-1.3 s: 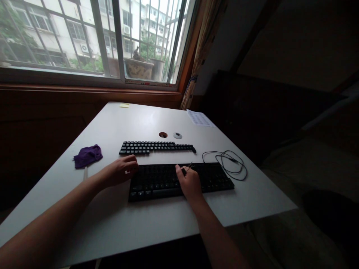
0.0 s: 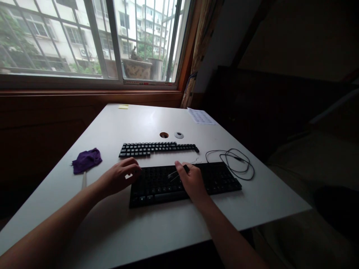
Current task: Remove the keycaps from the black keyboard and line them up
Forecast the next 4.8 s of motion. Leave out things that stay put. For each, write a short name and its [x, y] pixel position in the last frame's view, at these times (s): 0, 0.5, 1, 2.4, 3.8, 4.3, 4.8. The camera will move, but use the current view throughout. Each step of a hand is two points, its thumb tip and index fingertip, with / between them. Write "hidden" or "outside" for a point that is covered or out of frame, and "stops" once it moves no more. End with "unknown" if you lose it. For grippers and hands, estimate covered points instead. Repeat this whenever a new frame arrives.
wire keycap puller: [185, 169] [163, 160] [161, 164] [169, 161] [158, 171] [163, 155] [162, 156]
black keycap: [170, 177] [146, 171] [146, 171] [140, 167] [143, 170] [154, 155] [154, 157]
left hand: [137, 174]/[140, 174] [143, 176]/[146, 164] [143, 176]/[145, 172] [140, 171]/[139, 166] [143, 175]/[141, 167] [137, 169]/[139, 170] [138, 169]/[139, 171]
right hand: [177, 163]/[183, 178] [155, 156]/[159, 171] [153, 160]/[157, 174] [164, 157]/[161, 161] [147, 173]/[145, 168] [157, 157]/[156, 156] [156, 159]/[156, 157]

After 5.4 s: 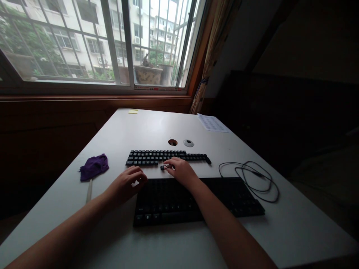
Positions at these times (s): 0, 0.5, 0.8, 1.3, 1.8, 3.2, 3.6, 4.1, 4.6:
wire keycap puller: [170, 167] [168, 174] [167, 172] [166, 171] [166, 171] [185, 157] [193, 165] [188, 175] [188, 175]
right hand: [166, 168]/[164, 166] [166, 170]/[161, 168] [165, 169]/[161, 164] [166, 170]/[161, 162] [166, 170]/[161, 162] [181, 154]/[177, 160] [189, 156]/[190, 171] [181, 174]/[184, 180] [183, 175]/[185, 181]

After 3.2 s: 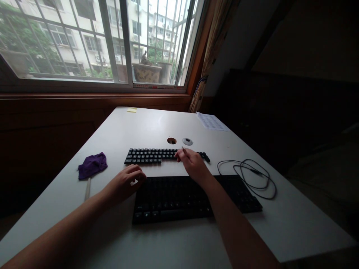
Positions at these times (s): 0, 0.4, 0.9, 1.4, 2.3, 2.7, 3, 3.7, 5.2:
wire keycap puller: [183, 155] [192, 162] [187, 172] [187, 173] [191, 178] [190, 175] [187, 176] [187, 177] [189, 171]
right hand: [180, 152]/[176, 158] [188, 154]/[189, 169] [180, 172]/[183, 178] [182, 173]/[184, 179] [183, 172]/[191, 182] [180, 173]/[187, 182] [178, 174]/[185, 184] [177, 180]/[186, 185] [181, 170]/[186, 180]

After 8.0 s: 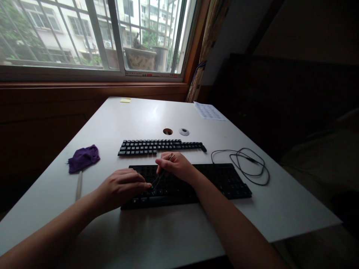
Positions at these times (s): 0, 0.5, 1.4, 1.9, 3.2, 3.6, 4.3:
wire keycap puller: [162, 170] [161, 171] [159, 172] [159, 171] [160, 171] [170, 157] [168, 158]
black keycap: [150, 188] [151, 188] [149, 186] [146, 182] [145, 173] [162, 154] [161, 157]
left hand: [143, 189]/[151, 187] [144, 190]/[151, 186] [141, 189]/[149, 185] [137, 186]/[145, 181] [135, 179]/[144, 173] [132, 166]/[142, 160] [131, 166]/[141, 161]
right hand: [157, 161]/[158, 173] [156, 166]/[158, 174] [158, 161]/[156, 174] [157, 153]/[157, 168] [149, 177]/[148, 171] [164, 157]/[165, 156] [163, 159]/[164, 158]

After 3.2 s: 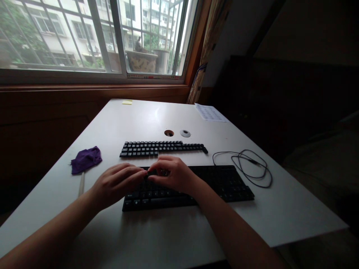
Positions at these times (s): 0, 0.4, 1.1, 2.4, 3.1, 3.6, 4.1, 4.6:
wire keycap puller: [162, 173] [171, 158] [169, 159] [168, 161] stops
black keycap: [147, 175] [163, 156] [163, 159] [160, 155] stops
left hand: [137, 181]/[146, 175] [134, 168]/[144, 162] [133, 167]/[143, 163] stops
right hand: [151, 179]/[150, 173] [166, 159]/[167, 157] [165, 161]/[165, 159] [165, 160]/[161, 154] stops

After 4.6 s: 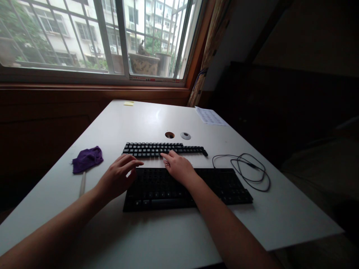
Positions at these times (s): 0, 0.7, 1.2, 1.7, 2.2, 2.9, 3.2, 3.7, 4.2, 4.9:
wire keycap puller: [167, 163] [175, 156] [195, 162] [197, 175] [197, 176] [187, 178] [200, 176] [191, 181] [192, 185] [187, 183]
black keycap: hidden hidden hidden hidden [186, 188] [174, 186] [185, 179] hidden hidden [174, 182]
left hand: [135, 168]/[144, 166] [135, 169]/[143, 167] [138, 173]/[144, 172] [137, 174]/[143, 174] [138, 176]/[142, 178] [145, 183]/[152, 182] [146, 186]/[152, 185] [144, 184]/[150, 183] [144, 184]/[150, 184] [146, 186]/[153, 185]
right hand: [165, 162]/[162, 154] [171, 154]/[169, 151] [194, 148]/[191, 163] [188, 166]/[190, 182] [197, 156]/[193, 175] [188, 165]/[183, 179] [202, 161]/[197, 176] [185, 182]/[180, 181] [186, 188]/[177, 186] [177, 186]/[176, 185]

